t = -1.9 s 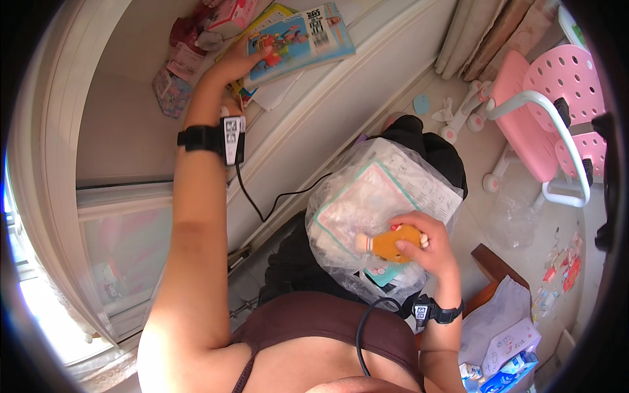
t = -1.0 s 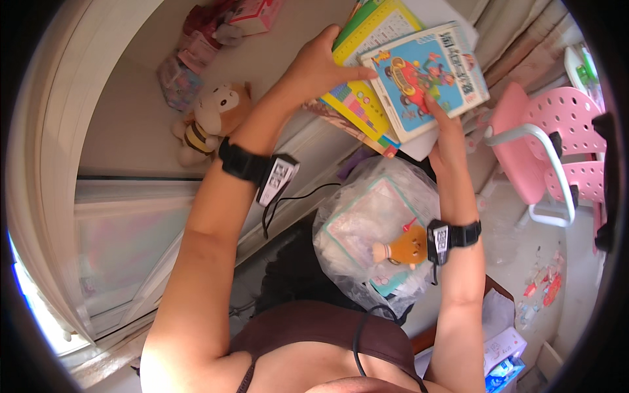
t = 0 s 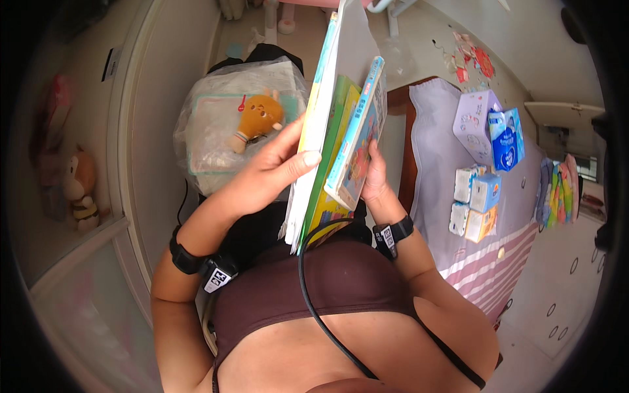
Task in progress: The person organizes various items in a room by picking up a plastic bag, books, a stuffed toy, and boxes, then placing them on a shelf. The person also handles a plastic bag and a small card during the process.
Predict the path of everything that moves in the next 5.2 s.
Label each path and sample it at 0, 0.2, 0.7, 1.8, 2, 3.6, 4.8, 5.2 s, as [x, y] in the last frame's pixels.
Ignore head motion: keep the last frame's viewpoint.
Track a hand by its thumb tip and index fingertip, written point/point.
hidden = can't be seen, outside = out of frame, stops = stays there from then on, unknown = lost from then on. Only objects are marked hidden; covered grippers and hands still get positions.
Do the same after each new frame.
stack of books and papers: [336, 133] [381, 119] [520, 180] hidden hidden hidden hidden hidden
bee-striped plush toy: [81, 187] [81, 187] [81, 187] [71, 158] [73, 136] hidden hidden hidden
left hand: [314, 154]/[320, 109] [260, 112]/[273, 95] [123, 84]/[131, 77] [83, 157]/[67, 147] [78, 143]/[67, 135] [100, 79]/[85, 66] [44, 120]/[34, 129] [59, 140]/[44, 124]
right hand: [370, 138]/[342, 130] [383, 129]/[364, 115] [534, 206]/[533, 192] [422, 143]/[421, 144] [442, 138]/[450, 127] unknown

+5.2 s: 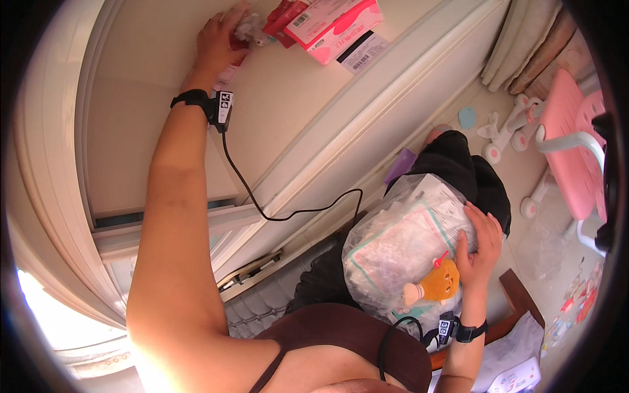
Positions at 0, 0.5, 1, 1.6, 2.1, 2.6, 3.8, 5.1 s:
white bunny plush toy: [250, 28] [259, 11] [506, 387] hidden outside hidden hidden hidden
pink tissue pack: [335, 26] [335, 26] [335, 26] [335, 26] [335, 26] [335, 26] [460, 121] [463, 105]
left hand: [252, 48]/[243, 16] outside [493, 301]/[529, 250] unknown
right hand: [466, 234]/[469, 211] [463, 232]/[469, 210] [484, 311]/[523, 274] outside outside [520, 329]/[533, 324] [484, 114]/[452, 97] [480, 107]/[462, 96]

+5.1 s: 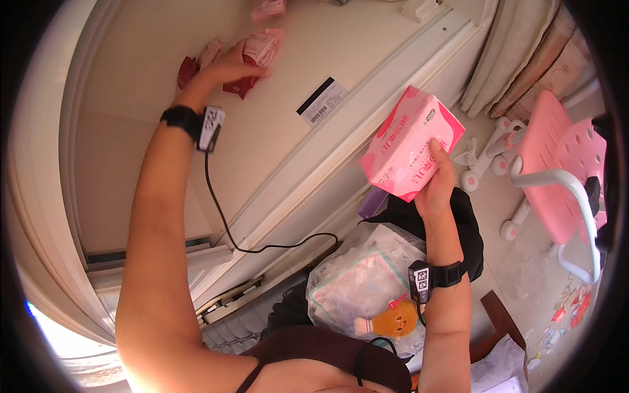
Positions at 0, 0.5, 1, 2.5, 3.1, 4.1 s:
pink tissue pack: [413, 143] [408, 143] [408, 144] [396, 152] stops
red and pink packet: [253, 59] [242, 33] outside [274, 4] [274, 4] hidden
red and pink packet: hidden hidden hidden [223, 57] [227, 54] [261, 41]
red and pink packet: [196, 65] [196, 65] [196, 65] [196, 65] [196, 65] outside
left hand: [263, 56]/[244, 36] [251, 23]/[218, 23] [303, 13]/outside [223, 52]/[218, 55] [237, 20]/[210, 13] [290, 5]/outside
right hand: [435, 142]/[418, 130] [432, 142]/[412, 131] [429, 148]/[407, 136] [412, 153]/[395, 139] [406, 153]/[390, 136] [401, 156]/[387, 137]

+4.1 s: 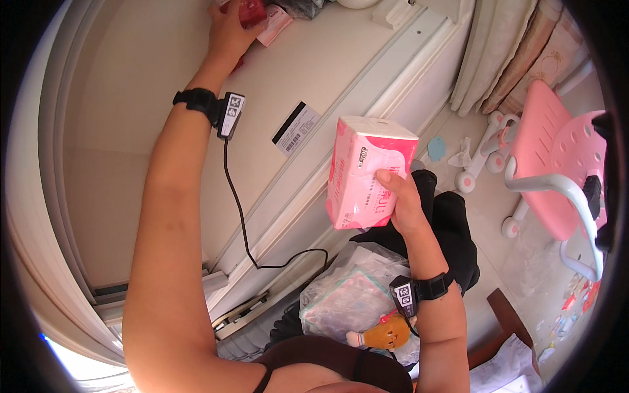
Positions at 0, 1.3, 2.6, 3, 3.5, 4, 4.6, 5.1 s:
pink tissue pack: [371, 173] [371, 174] [373, 168] [389, 164] [395, 171] [392, 167] [384, 168] [380, 170]
blue and white card: [296, 129] [296, 129] [308, 135] [337, 211] [312, 262] [322, 260] [332, 101] [346, 15]
red and pink packet: [237, 65] [233, 31] [235, 60] stops
left hand: [262, 25]/outside [265, 45]/[224, 23] [291, 135]/[292, 130] [304, 190]/[303, 203] [300, 226]/[285, 236] [321, 222]/[309, 227] [312, 112]/[314, 103] [336, 29]/[332, 19]
right hand: [377, 172]/[365, 152] [378, 173]/[365, 154] [381, 155]/[365, 144] [394, 156]/[377, 146] [405, 157]/[391, 148] [400, 155]/[385, 144] [390, 157]/[380, 145] [388, 158]/[377, 143]

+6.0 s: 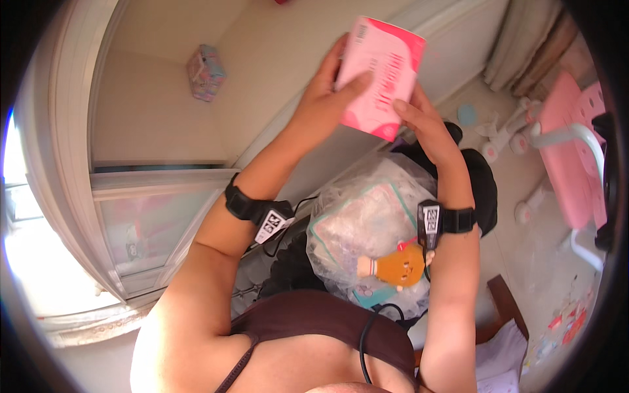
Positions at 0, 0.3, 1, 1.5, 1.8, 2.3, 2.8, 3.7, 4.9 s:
orange drumstick plush toy: [398, 266] [398, 266] [429, 296] [441, 361] outside outside stops
clear plastic bag with booklets: [369, 236] [369, 236] [369, 236] [369, 236] [369, 236] [369, 236] [392, 282] [388, 289] [385, 291]
pink tissue pack: [380, 78] [307, 129] [338, 229] [363, 244] [364, 249] [322, 230] [178, 242] [453, 390] outside
left hand: [372, 77]/[351, 42] [283, 137]/[296, 115] [325, 237]/[344, 203] [343, 261]/[380, 228] [356, 261]/[390, 230] [281, 232]/[346, 225] [180, 253]/[217, 255] [316, 357]/[408, 308] [182, 288]/[191, 274]
right hand: [400, 93]/[390, 75] [496, 125]/[475, 95] [415, 297]/[438, 286] [438, 365]/[454, 349] outside [401, 368]/[425, 365] [459, 355]/[463, 354] [423, 391]/[456, 389] [429, 353]/[453, 347]

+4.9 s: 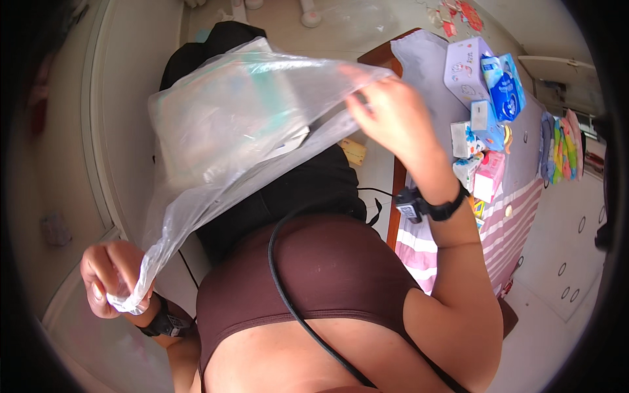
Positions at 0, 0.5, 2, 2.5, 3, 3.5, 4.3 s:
clear plastic bag with booklets: [236, 123] [223, 144] [277, 95] [241, 64] [203, 94] [235, 148] [248, 163]
right hand: [348, 99]/[342, 66] [312, 150]/[286, 111] [293, 98]/[287, 92] [235, 130]/[217, 107] [305, 109]/[297, 59] [380, 139]/[408, 129] [323, 56]/[327, 47]

